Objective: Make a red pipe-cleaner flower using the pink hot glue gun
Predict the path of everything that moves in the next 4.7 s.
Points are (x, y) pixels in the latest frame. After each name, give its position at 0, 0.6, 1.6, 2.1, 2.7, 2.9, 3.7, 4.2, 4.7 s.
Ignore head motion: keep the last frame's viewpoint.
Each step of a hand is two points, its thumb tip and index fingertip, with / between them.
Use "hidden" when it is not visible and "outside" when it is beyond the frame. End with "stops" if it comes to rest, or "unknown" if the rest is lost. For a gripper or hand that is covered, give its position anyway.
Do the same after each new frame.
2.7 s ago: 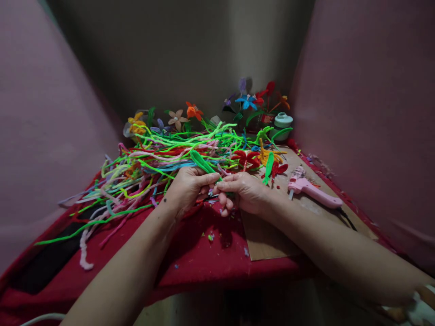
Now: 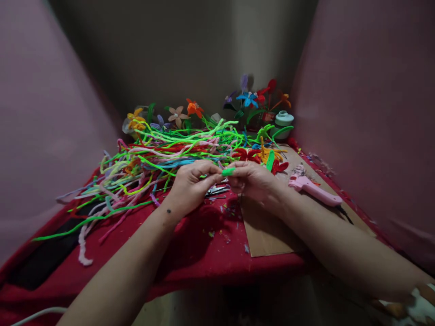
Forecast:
green pipe-cleaner leaf: (228, 171) hidden hidden (215, 146) (207, 159) (207, 160) (210, 162) (211, 173) (220, 152)
left hand: (223, 176)/(222, 179) (218, 177)/(219, 183) (217, 178)/(219, 184) (200, 154)/(196, 149) (224, 171)/(224, 175) (221, 166)/(216, 172) (218, 167)/(213, 174) (207, 160)/(207, 166) (233, 182)/(229, 184)
right hand: (224, 175)/(229, 176) (228, 175)/(227, 184) (223, 180)/(223, 186) (227, 167)/(229, 174) (216, 181)/(217, 186) (217, 180)/(224, 187) (219, 180)/(225, 189) (215, 186)/(222, 196) (226, 168)/(225, 172)

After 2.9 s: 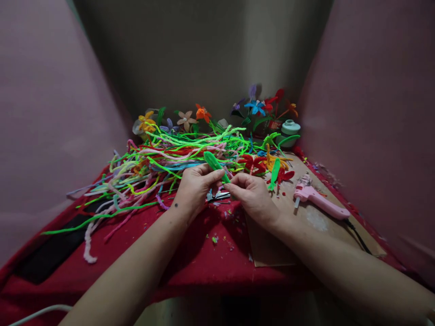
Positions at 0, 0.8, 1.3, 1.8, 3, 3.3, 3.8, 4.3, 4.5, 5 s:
green pipe-cleaner leaf: (215, 165) (218, 167) (218, 178) (228, 157) (234, 161) (236, 163) (233, 153) (243, 154) stops
red pipe-cleaner flower with stem: (253, 164) (253, 164) (253, 164) (253, 164) (252, 160) (252, 161) (271, 146) (266, 153) (266, 156) (262, 161)
small roll of tape: hidden hidden (260, 190) (260, 190) (260, 190) (260, 190) (262, 181) (251, 191) (247, 192) (240, 197)
left hand: (229, 172)/(224, 178) (226, 172)/(221, 179) (216, 166)/(214, 171) (240, 188)/(236, 190) (238, 185)/(232, 189) (238, 186)/(232, 189) (239, 179)/(236, 183) (246, 179)/(245, 182) (242, 179)/(242, 183) (239, 180)/(241, 184)
right hand: (225, 185)/(231, 192) (226, 185)/(232, 195) (222, 191)/(228, 201) (234, 174)/(233, 178) (249, 178)/(250, 182) (246, 177)/(249, 179) (261, 165)/(263, 168) (249, 177)/(249, 175) (247, 178)/(248, 178) (241, 182)/(241, 184)

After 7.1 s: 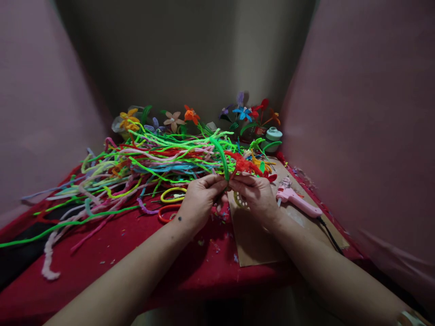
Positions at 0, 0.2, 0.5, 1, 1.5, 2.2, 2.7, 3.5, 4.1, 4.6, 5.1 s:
green pipe-cleaner leaf: (222, 157) (222, 157) (224, 156) (227, 157) (229, 153) (240, 161) (242, 165) (238, 178) (248, 170) (254, 168) (251, 167)
red pipe-cleaner flower with stem: (243, 165) (244, 166) (246, 165) (247, 166) (246, 163) (250, 173) (250, 171) (243, 159) (251, 161) stops
left hand: (229, 181)/(230, 187) (231, 182)/(228, 191) (231, 185)/(234, 192) (230, 187)/(235, 190) (228, 186)/(229, 198) (233, 195)/(231, 207) (232, 196)/(233, 207) (229, 184)/(224, 187) (228, 186)/(231, 187) (227, 189)/(226, 190) (229, 184)/(228, 193)
right hand: (230, 183)/(226, 180) (229, 184)/(225, 182) (230, 183)/(227, 178) (229, 181)/(227, 179) (229, 189)/(228, 177) (234, 192)/(236, 187) (232, 192)/(232, 188) (230, 188)/(230, 182) (231, 183)/(229, 174) (231, 181)/(230, 177) (231, 186)/(228, 184)

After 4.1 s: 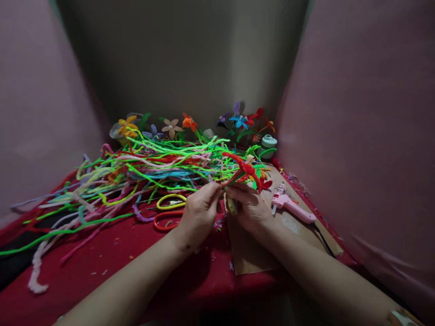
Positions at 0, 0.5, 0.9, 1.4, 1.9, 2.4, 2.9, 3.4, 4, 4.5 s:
green pipe-cleaner leaf: (243, 177) (249, 175) (246, 174) (239, 172) (220, 155) (219, 154) (222, 158) (228, 160) (233, 164) (237, 167)
red pipe-cleaner flower with stem: (245, 168) (245, 167) (243, 168) (243, 170) (228, 159) (230, 157) (231, 160) (231, 163) (231, 159) (235, 161)
small roll of tape: (232, 205) (233, 206) (238, 203) (237, 206) (226, 192) (230, 193) stops
left hand: (224, 193)/(226, 194) (223, 196)/(222, 197) (224, 191)/(224, 200) (227, 197)/(223, 209) (214, 184)/(209, 198) (215, 185)/(212, 197) (221, 190)/(222, 200) (219, 188)/(218, 196) (221, 186)/(216, 194) (222, 188)/(220, 198)
right hand: (226, 190)/(225, 182) (227, 188)/(225, 184) (226, 193)/(223, 191) (227, 193)/(229, 187) (212, 184)/(212, 180) (217, 186)/(217, 183) (221, 189)/(221, 183) stops

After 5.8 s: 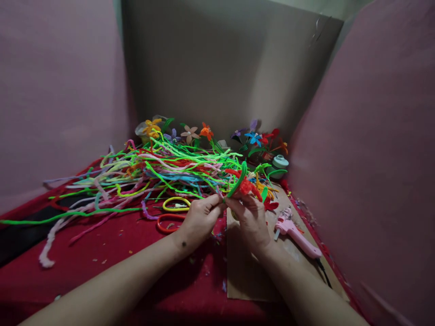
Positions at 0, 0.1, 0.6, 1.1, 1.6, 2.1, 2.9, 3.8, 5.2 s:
green pipe-cleaner leaf: (239, 180) (240, 180) (238, 172) (235, 178) (239, 181) (246, 188) (242, 178) (241, 179) (250, 187)
red pipe-cleaner flower with stem: (245, 186) (246, 186) (247, 181) (243, 181) (242, 176) (248, 179) (249, 180) (249, 183) (247, 179)
right hand: (227, 201)/(223, 195) (227, 200)/(223, 196) (231, 201)/(233, 197) (230, 206)/(228, 205) (228, 201)/(227, 197) (229, 200)/(228, 195) (229, 200)/(230, 200) (228, 200)/(227, 196) (227, 206)/(222, 202)

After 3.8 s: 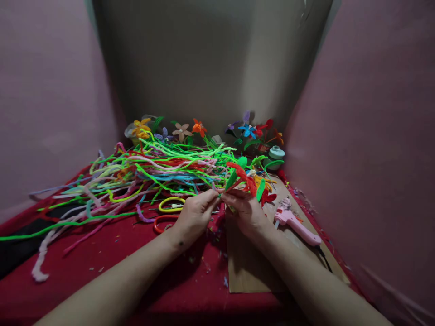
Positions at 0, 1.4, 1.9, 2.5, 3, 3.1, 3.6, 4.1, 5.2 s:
green pipe-cleaner leaf: (235, 174) (244, 181) (242, 183) (241, 183) (239, 180) (238, 180) (232, 171) (233, 168) (227, 173)
red pipe-cleaner flower with stem: (243, 177) (241, 173) (240, 175) (238, 172) (234, 171) (234, 170) (241, 170) (242, 169) (237, 171)
left hand: (222, 200)/(224, 205) (223, 204)/(224, 213) (217, 202)/(222, 205) (219, 197)/(217, 208) (222, 196)/(215, 207) (223, 196)/(217, 206) (223, 200)/(223, 208) (228, 201)/(228, 206) (220, 196)/(220, 203)

